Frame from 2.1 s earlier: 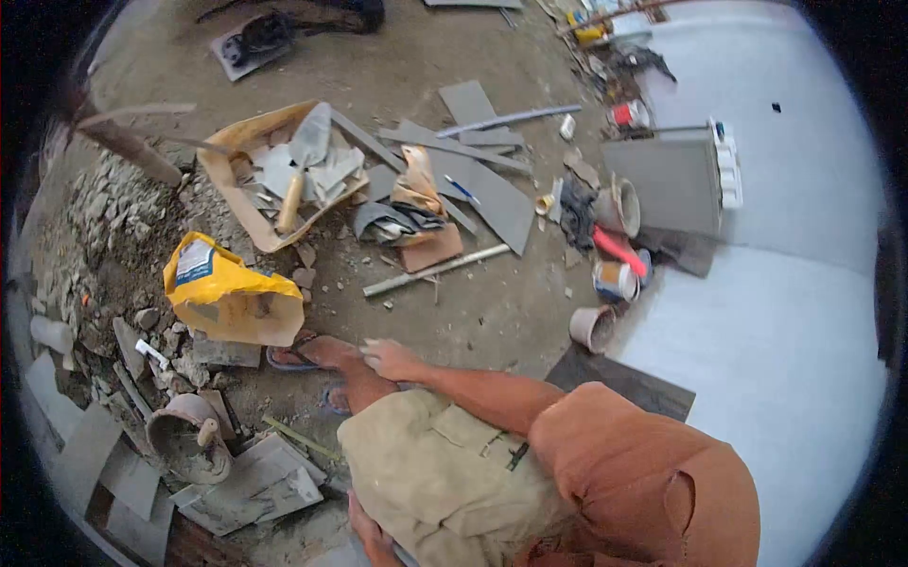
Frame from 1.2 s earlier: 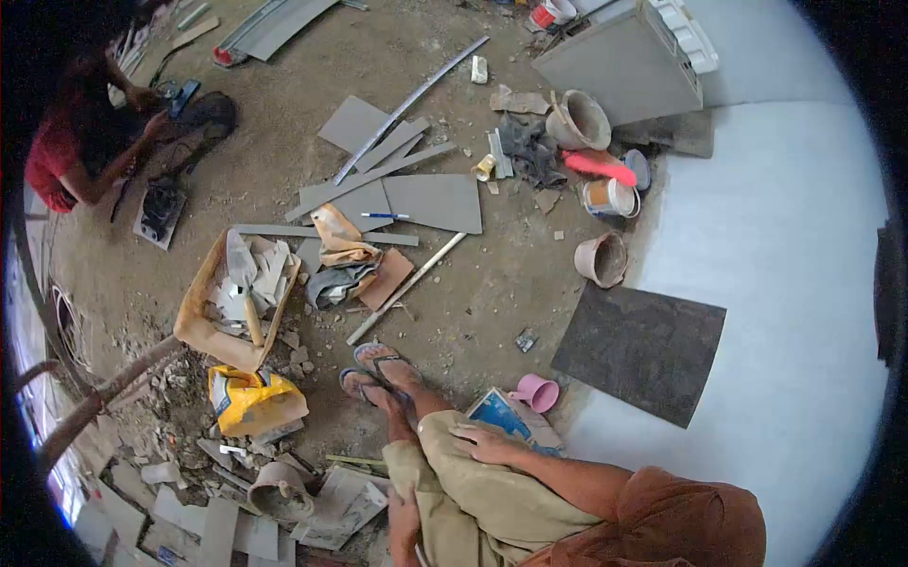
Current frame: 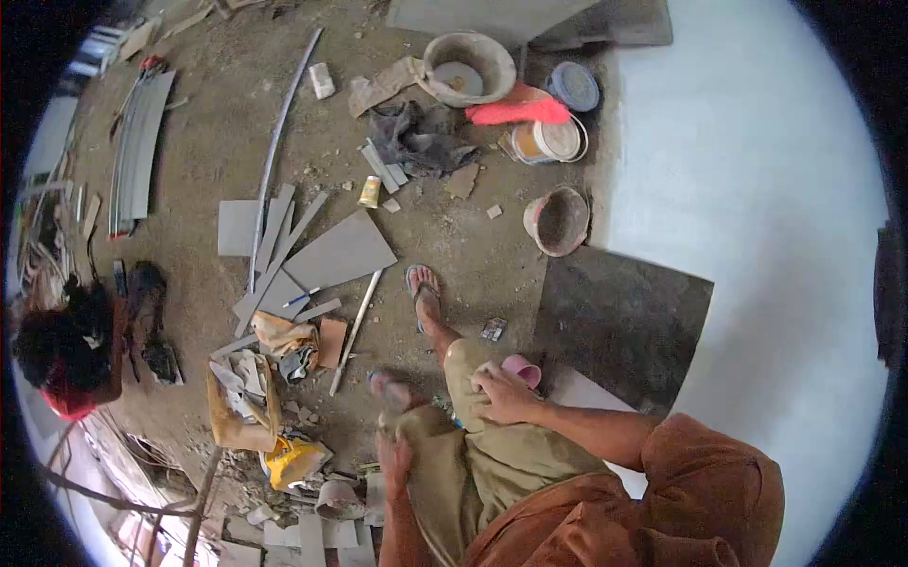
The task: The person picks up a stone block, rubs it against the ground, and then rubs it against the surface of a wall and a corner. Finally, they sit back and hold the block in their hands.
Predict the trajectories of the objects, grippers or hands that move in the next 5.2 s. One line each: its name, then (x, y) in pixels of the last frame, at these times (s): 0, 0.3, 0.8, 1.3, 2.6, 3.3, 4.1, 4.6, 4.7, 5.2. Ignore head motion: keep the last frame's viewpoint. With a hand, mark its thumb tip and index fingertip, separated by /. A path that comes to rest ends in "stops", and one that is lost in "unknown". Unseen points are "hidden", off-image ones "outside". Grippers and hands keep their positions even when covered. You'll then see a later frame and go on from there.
small white stone block: (322, 81) (322, 81) (322, 81) (322, 81) (426, 235) (437, 286) (439, 332) (445, 365) (436, 373) (423, 375)
left hand: (406, 429)/(392, 421) (450, 402)/(430, 392) (454, 345)/(438, 339) (498, 248)/(470, 245) (354, 259)/(361, 241) (405, 419)/(393, 387) (444, 471)/(436, 462) (440, 476)/(434, 468) (435, 484)/(429, 477) (420, 484)/(405, 472)
right hand: (477, 405)/(480, 384) (468, 394)/(471, 379) (459, 321)/(463, 320) (381, 122)/(376, 112) (393, 236)/(383, 236) (418, 378)/(432, 369) (442, 428)/(443, 409) (442, 455)/(442, 455) (436, 462)/(434, 463) (422, 480)/(413, 458)

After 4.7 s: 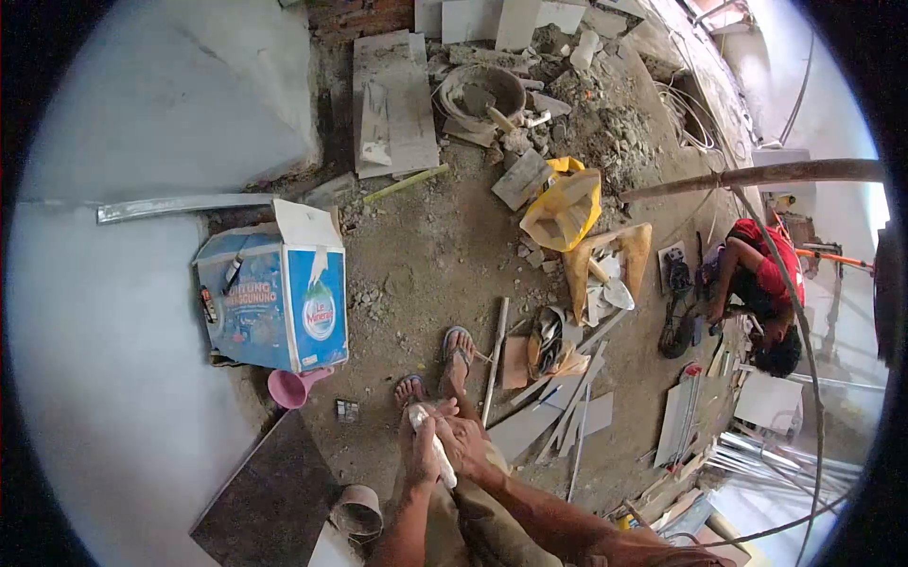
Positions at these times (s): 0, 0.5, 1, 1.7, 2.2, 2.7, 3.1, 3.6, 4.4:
small white stone block: (434, 445) (446, 437) (440, 439) (441, 445) (461, 443) (454, 423) (465, 420) (452, 433) (472, 445)
left hand: (429, 414)/(435, 407) (441, 383)/(457, 372) (423, 385)/(442, 386) (420, 387)/(446, 392) (396, 402)/(420, 395) (385, 412)/(399, 413) (369, 423)/(387, 419) (354, 468)/(364, 464) (364, 471)/(369, 455)
right hand: (433, 430)/(428, 417) (447, 406)/(453, 401) (434, 417)/(446, 401) (427, 414)/(436, 401) (412, 417)/(426, 414) (398, 428)/(415, 426) (409, 446)/(387, 427) (385, 469)/(379, 459) (381, 477)/(393, 460)

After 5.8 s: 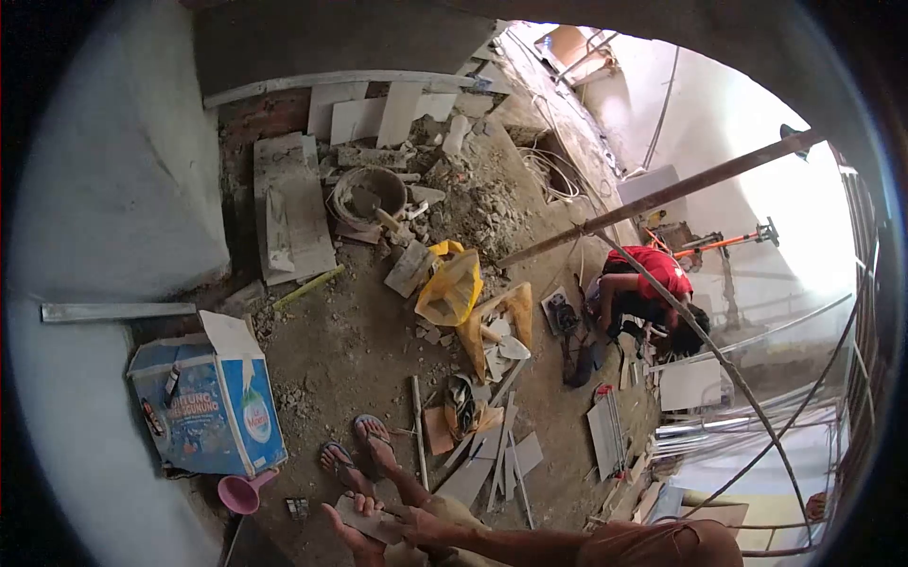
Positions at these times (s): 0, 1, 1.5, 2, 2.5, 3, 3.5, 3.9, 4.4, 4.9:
small white stone block: (367, 520) (381, 510) (373, 501) (362, 485) (370, 465) (379, 426) (394, 345) (362, 341) (347, 353) (358, 328)
left hand: (321, 500)/(351, 493) (376, 478)/(384, 480) (378, 470)/(385, 471) (349, 454)/(361, 459) (379, 447)/(375, 435) (379, 405)/(381, 399) (361, 460)/(357, 451) (330, 434)/(321, 420) (342, 425)/(329, 406) (344, 424)/(336, 402)
right hand: (397, 524)/(381, 511) (394, 525)/(393, 529) (383, 511)/(378, 517) (390, 495)/(378, 495) (390, 481)/(373, 462) (388, 435)/(373, 424) (391, 358)/(396, 339) (369, 350)/(367, 335) (357, 358)/(355, 345) (357, 344)/(358, 329)

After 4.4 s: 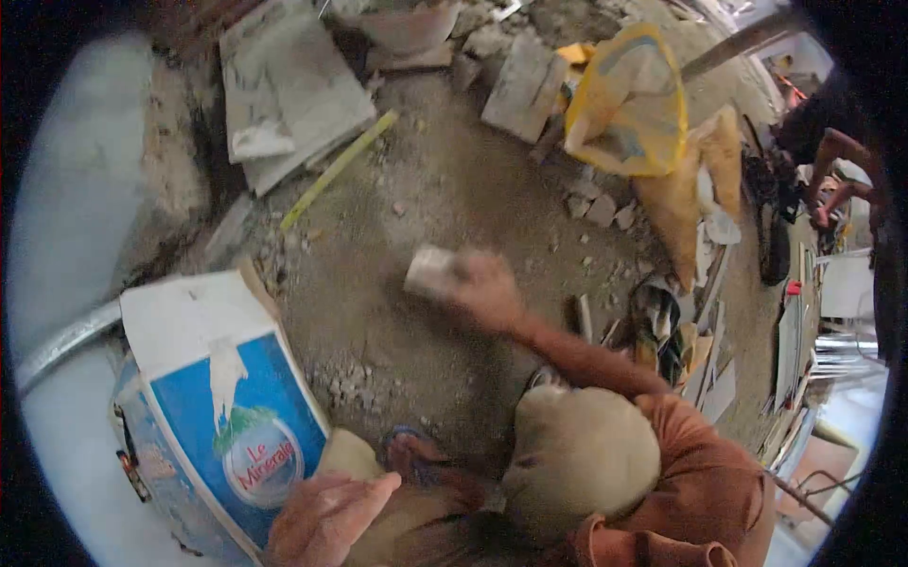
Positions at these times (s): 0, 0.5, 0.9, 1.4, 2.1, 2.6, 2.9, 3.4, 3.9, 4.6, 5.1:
small white stone block: (437, 275) (451, 220) (486, 181) (467, 185) (474, 177) (474, 278) (464, 184) (488, 275) (497, 176) (450, 146) (470, 187)
left hand: (404, 565)/(368, 483) outside/(381, 480) outside/(382, 492) outside/(384, 507) outside/(424, 510) outside/(388, 503) outside/(414, 503) outside/(384, 517) outside/(390, 527) (421, 549)/(394, 463) outside/(389, 507)
right hand: (460, 279)/(452, 256) (454, 252)/(450, 221) (474, 210)/(482, 178) (472, 213)/(474, 182) (475, 216)/(478, 179) (479, 275)/(478, 237) (470, 224)/(472, 189) (490, 279)/(484, 244) (507, 151)/(487, 154) (472, 177)/(469, 157) (490, 218)/(491, 193)

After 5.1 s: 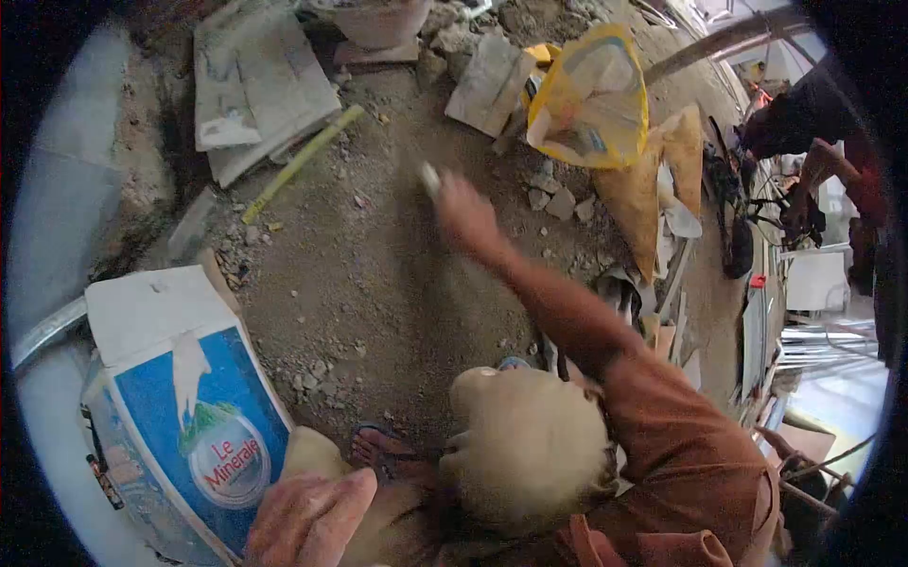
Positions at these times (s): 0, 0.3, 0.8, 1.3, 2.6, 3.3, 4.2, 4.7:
small white stone block: (431, 180) (428, 139) (455, 189) (413, 155) hidden (371, 248) (430, 151) (404, 256)
left hand: outside/(356, 496) outside/(373, 495) outside/(337, 506) (302, 435)/(303, 412) unknown
right hand: (450, 210)/(452, 186) (437, 165)/(445, 142) (468, 201)/(487, 179) (436, 192)/(437, 176) unknown

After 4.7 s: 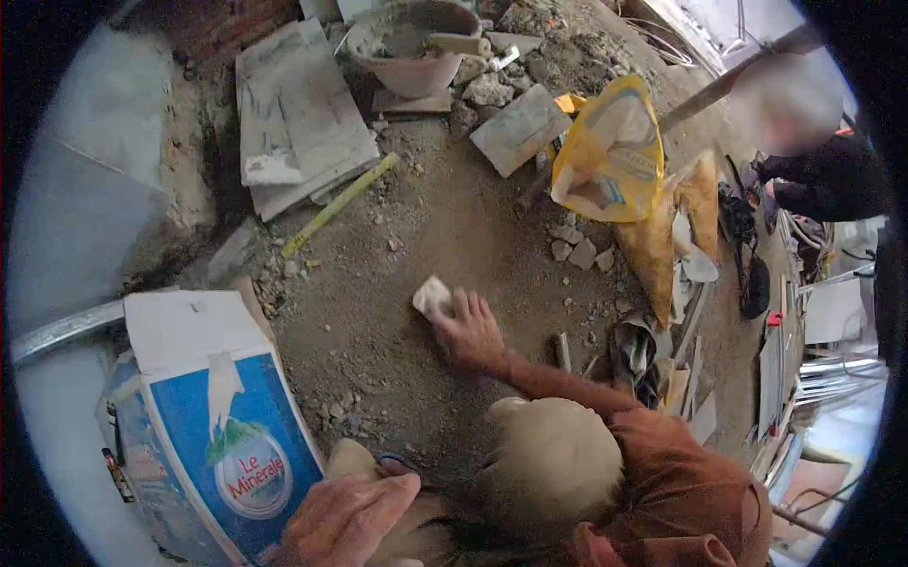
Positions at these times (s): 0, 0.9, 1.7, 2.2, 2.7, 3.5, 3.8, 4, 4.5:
small white stone block: (434, 301) (469, 199) (426, 309) (387, 313) (394, 314) (399, 305) stops
grey rectangular tile piece: (519, 130) (519, 130) (519, 130) (519, 130) (520, 130) (448, 333) (444, 342) (446, 330) (444, 328)
left hand: (431, 559)/(408, 483) (442, 565)/(409, 496) (352, 389)/(361, 356) (371, 315)/(369, 311) (381, 317)/(368, 319) (394, 304)/(377, 314) stops
right hand: (449, 308)/(441, 280) (463, 246)/(458, 221) (443, 327)/(449, 271) (473, 224)/(499, 183) (496, 150)/(522, 149) (462, 342)/(464, 325) (456, 341)/(458, 325) (455, 340)/(456, 324) (453, 334)/(449, 318)

